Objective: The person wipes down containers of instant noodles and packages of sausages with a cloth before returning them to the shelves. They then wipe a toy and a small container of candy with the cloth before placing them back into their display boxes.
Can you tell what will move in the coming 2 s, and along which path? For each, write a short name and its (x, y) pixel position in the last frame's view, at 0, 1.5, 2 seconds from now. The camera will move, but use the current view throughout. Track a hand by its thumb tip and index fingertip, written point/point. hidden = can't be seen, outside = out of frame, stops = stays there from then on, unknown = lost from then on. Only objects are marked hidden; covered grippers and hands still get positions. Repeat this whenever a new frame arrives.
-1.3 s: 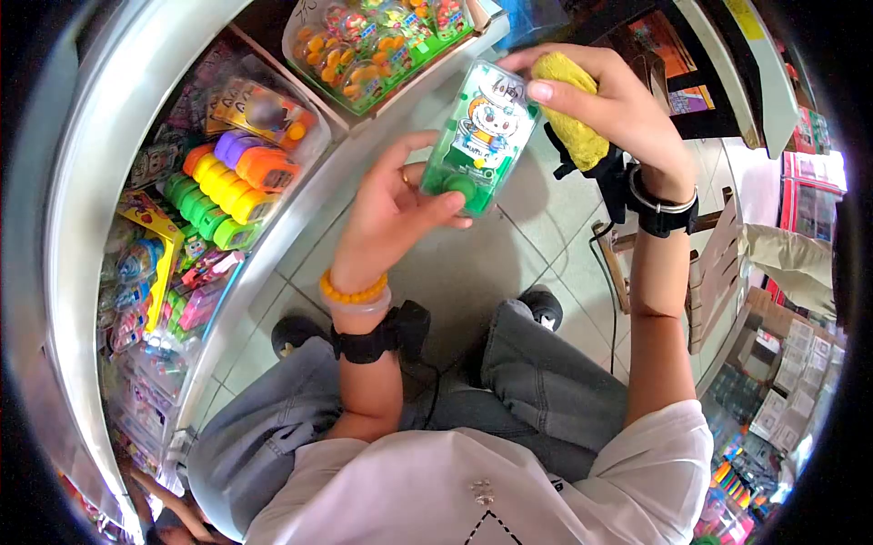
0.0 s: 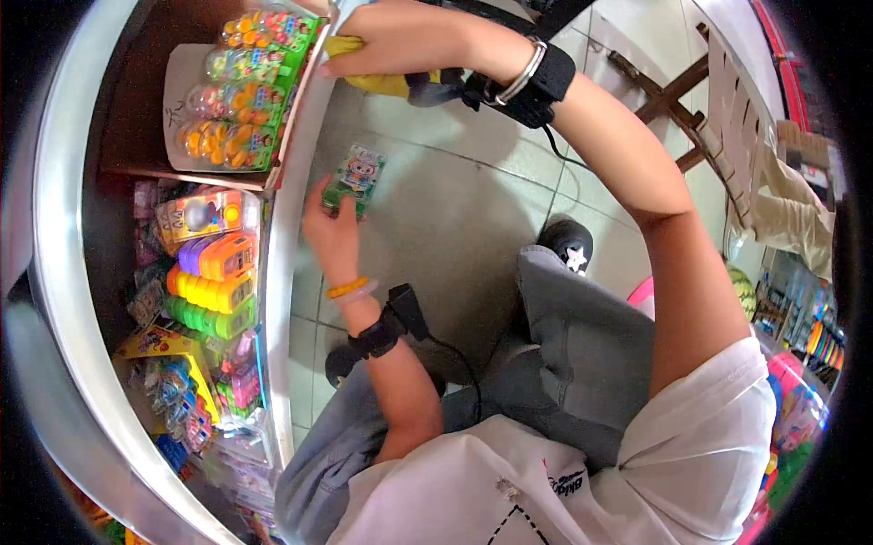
green cartoon-print toy case: (355, 181) (258, 178) (178, 249)
yellow cloth: (371, 74) (290, 125) (187, 216)
left hand: (343, 196)/(331, 176) (294, 225)/(242, 190) (333, 260)/(317, 253)
right hand: (320, 76)/(356, 54) (251, 141)/(241, 126) (174, 229)/(160, 223)

